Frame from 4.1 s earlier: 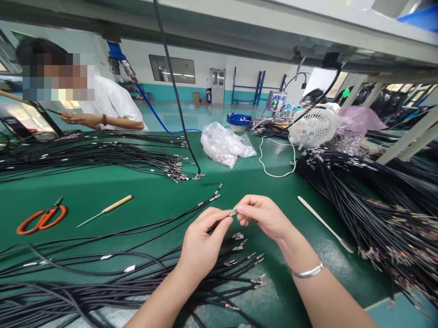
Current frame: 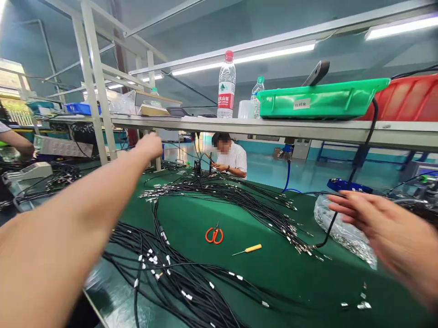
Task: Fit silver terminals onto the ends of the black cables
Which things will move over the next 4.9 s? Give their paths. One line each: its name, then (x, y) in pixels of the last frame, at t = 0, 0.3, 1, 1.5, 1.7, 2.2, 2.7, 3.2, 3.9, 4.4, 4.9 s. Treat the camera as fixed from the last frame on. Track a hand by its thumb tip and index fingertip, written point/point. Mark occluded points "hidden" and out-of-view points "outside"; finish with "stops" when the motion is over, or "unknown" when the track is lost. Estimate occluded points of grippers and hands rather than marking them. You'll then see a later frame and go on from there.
thin black cable with white label: hidden hidden (241, 271) (266, 295) (269, 288) (278, 297) (283, 313) outside outside outside outside

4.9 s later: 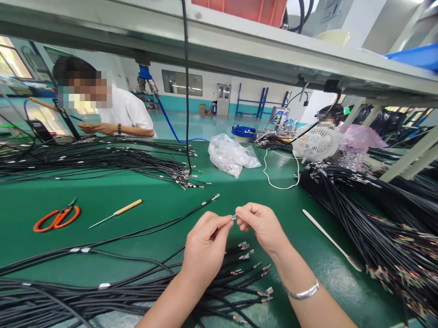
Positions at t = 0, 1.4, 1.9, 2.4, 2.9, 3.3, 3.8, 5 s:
thin black cable with white label: (104, 285) (109, 277) (114, 275) stops
thin black cable with silver terminal: (113, 241) (118, 238) (116, 243) (119, 246) (116, 250) stops
left hand: (230, 224)/(235, 223) (207, 203)/(208, 205) (218, 213)/(214, 215) (224, 213)/(228, 210) (226, 225)/(227, 224) (227, 225)/(228, 227) (225, 222)/(226, 219) (227, 226)/(227, 222)
right hand: (236, 210)/(239, 221) (248, 213)/(245, 213) (235, 211)/(231, 206) (235, 214)/(231, 209) (231, 217)/(230, 219) (230, 219)/(230, 224) (235, 213)/(232, 221) (231, 218)/(234, 225)

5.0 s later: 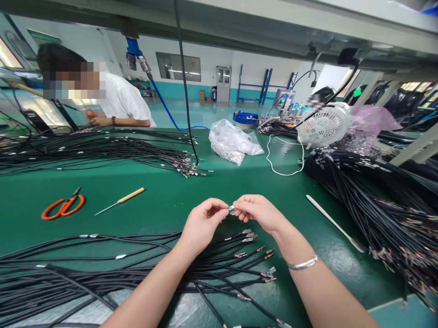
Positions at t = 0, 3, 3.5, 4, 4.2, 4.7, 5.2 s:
thin black cable with silver terminal: (123, 236) (69, 173) outside hidden hidden hidden hidden
thin black cable with silver terminal: hidden hidden hidden hidden (151, 189) (171, 198) (166, 213)
left hand: (229, 211)/(229, 208) (34, 185)/(76, 179) unknown

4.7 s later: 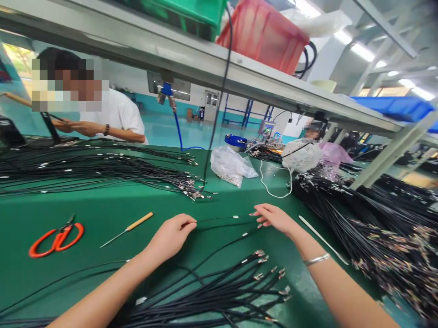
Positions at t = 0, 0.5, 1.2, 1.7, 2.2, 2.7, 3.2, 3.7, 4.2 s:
thin black cable with silver terminal: (192, 221) (201, 238) (203, 229) (204, 236) (202, 242) (200, 243) (201, 243) (199, 244) (185, 252)
left hand: (195, 223)/(197, 226) (230, 230)/(231, 224) (256, 225)/(262, 222) (256, 226)/(261, 222) (257, 226)/(259, 221) (255, 225)/(258, 225) (256, 226)/(258, 222) (255, 224)/(258, 223) (238, 226)/(240, 225)
right hand: (253, 208)/(252, 211) (265, 215)/(260, 212) (267, 220)/(261, 219) (266, 221)/(263, 222) (265, 222)/(263, 223) (264, 221)/(262, 225) (264, 220)/(262, 224) (264, 220)/(261, 224) (261, 213)/(259, 217)

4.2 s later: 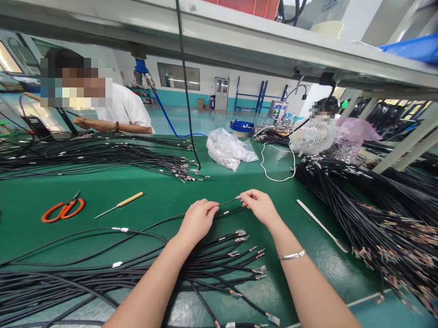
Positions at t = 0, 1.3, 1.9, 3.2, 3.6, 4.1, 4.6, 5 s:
thin black cable with white label: (117, 264) (122, 260) (125, 257) (122, 261) (119, 262) (121, 263) stops
thin black cable with silver terminal: (151, 227) (169, 227) (162, 221) (162, 221) (162, 221) (165, 227) (156, 239) (161, 233)
left hand: (217, 208)/(220, 206) (218, 205)/(219, 204) (244, 206)/(245, 204) (232, 205)/(237, 203) (216, 210)/(218, 211) (222, 211)/(225, 212) (224, 235)/(224, 228) (216, 220)/(214, 226)
right hand: (242, 195)/(242, 199) (251, 194)/(248, 189) (250, 199)/(248, 192) (243, 199)/(244, 202) (247, 209)/(249, 210) (244, 200)/(244, 202) (245, 210)/(243, 207) (246, 220)/(243, 221)

